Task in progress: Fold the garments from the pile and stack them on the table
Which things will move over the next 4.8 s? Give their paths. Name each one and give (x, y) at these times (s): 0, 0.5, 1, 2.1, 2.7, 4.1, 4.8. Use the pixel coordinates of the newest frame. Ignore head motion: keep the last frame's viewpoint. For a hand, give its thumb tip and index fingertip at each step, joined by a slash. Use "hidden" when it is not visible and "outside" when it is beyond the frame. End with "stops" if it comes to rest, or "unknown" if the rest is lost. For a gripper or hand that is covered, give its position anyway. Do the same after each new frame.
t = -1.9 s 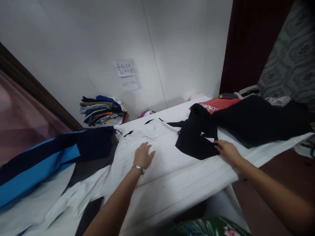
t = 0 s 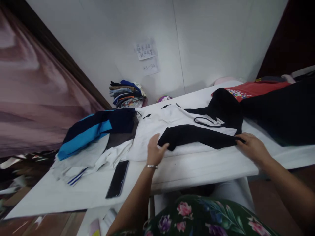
left hand: (164, 143)/(158, 135) (155, 128)/(154, 129) (140, 138)/(140, 136) (145, 88)/(149, 84) unknown
right hand: (236, 140)/(233, 138) (237, 141)/(234, 138) (236, 142)/(233, 138) (205, 142)/(199, 135) (215, 144)/(210, 143) (231, 130)/(236, 123) (235, 127)/(240, 120)

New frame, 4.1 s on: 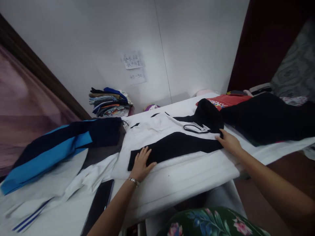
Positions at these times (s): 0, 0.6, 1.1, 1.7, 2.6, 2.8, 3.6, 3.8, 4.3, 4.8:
left hand: (153, 163)/(152, 150) (140, 171)/(151, 158) (149, 181)/(154, 166) (154, 157)/(151, 151) (126, 151)/(123, 153) (130, 146)/(124, 145) (155, 156)/(152, 149) (155, 156)/(152, 149) (156, 157)/(153, 150) (152, 153)/(150, 147)
right hand: (216, 136)/(220, 129) (220, 133)/(222, 126) (221, 137)/(221, 131) (180, 156)/(176, 147) (180, 156)/(176, 146) (179, 155)/(175, 146) (204, 130)/(202, 127) (214, 120)/(214, 116) (175, 152)/(172, 144) unknown

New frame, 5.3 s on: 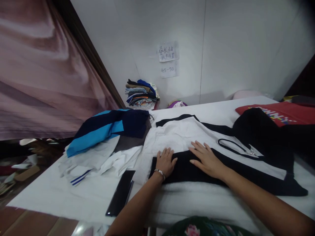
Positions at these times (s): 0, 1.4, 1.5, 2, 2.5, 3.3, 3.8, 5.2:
black and white hoodie: (209, 146) (206, 146) (205, 145) (205, 145) (205, 145) (205, 145) (207, 144) (200, 142)
left hand: (177, 158)/(174, 151) (155, 126)/(155, 125) (155, 127)/(153, 126) (161, 132)/(158, 125) (176, 148)/(173, 140) (175, 147)/(173, 140) unknown
right hand: (192, 162)/(188, 150) (191, 168)/(187, 155) (191, 168)/(187, 155) (190, 168)/(187, 155) (190, 168)/(187, 155) (218, 129)/(214, 128) (215, 131)/(214, 131) (188, 113)/(188, 114)

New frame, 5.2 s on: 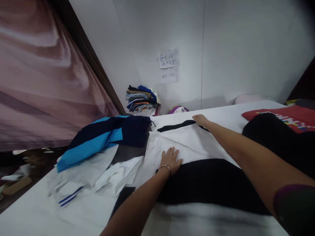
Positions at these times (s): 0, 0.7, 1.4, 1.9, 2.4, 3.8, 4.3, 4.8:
black and white hoodie: (209, 152) (209, 153) (218, 159) (219, 160) (224, 164) (236, 186) (233, 181) (226, 180)
left hand: (182, 160)/(178, 150) (183, 160)/(179, 151) (182, 159)/(178, 150) (177, 149)/(174, 145) (163, 134)/(163, 129) (156, 170)/(163, 168) (159, 159)/(160, 158) (157, 148)/(152, 147)
right hand: (192, 119)/(191, 120) (180, 126)/(181, 124) (235, 99)/(237, 98) (246, 127)/(252, 129) (272, 126)/(280, 129) (233, 131)/(238, 129) (251, 139)/(250, 139) (216, 145)/(216, 140)

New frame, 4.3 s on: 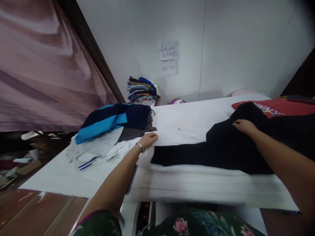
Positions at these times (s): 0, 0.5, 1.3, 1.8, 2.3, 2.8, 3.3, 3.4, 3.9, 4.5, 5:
black and white hoodie: (209, 146) (205, 146) (205, 146) (205, 146) (205, 146) (205, 146) (205, 146) (205, 145) (238, 131) (212, 137) (208, 141)
left hand: (157, 138)/(158, 138) (155, 130)/(152, 130) (162, 140)/(158, 135) (161, 145)/(161, 139) (163, 143)/(165, 140) (176, 144)/(174, 138) (176, 144)/(174, 138) (176, 144)/(174, 138) (176, 144)/(174, 138) (242, 177)/(228, 143) (206, 152)/(203, 146)
right hand: (234, 124)/(234, 125) (206, 130)/(207, 126) (199, 126)/(201, 121) (181, 146)/(179, 139) (179, 151)/(176, 142) (217, 145)/(211, 142) (252, 143)/(255, 141) (254, 141)/(256, 141) outside (231, 136)/(221, 130) (219, 141)/(213, 135)

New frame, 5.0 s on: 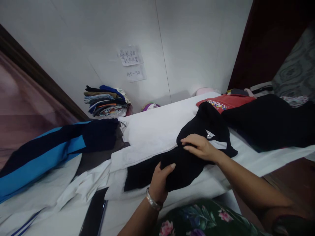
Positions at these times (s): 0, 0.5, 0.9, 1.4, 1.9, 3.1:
black and white hoodie: (177, 149) (180, 146) (180, 146) (179, 145) (179, 146) (176, 142)
right hand: (187, 146)/(181, 142) (205, 129)/(195, 123) (197, 125)/(191, 120) (193, 121)/(192, 120) (194, 120)/(193, 120) (194, 122)/(191, 122)

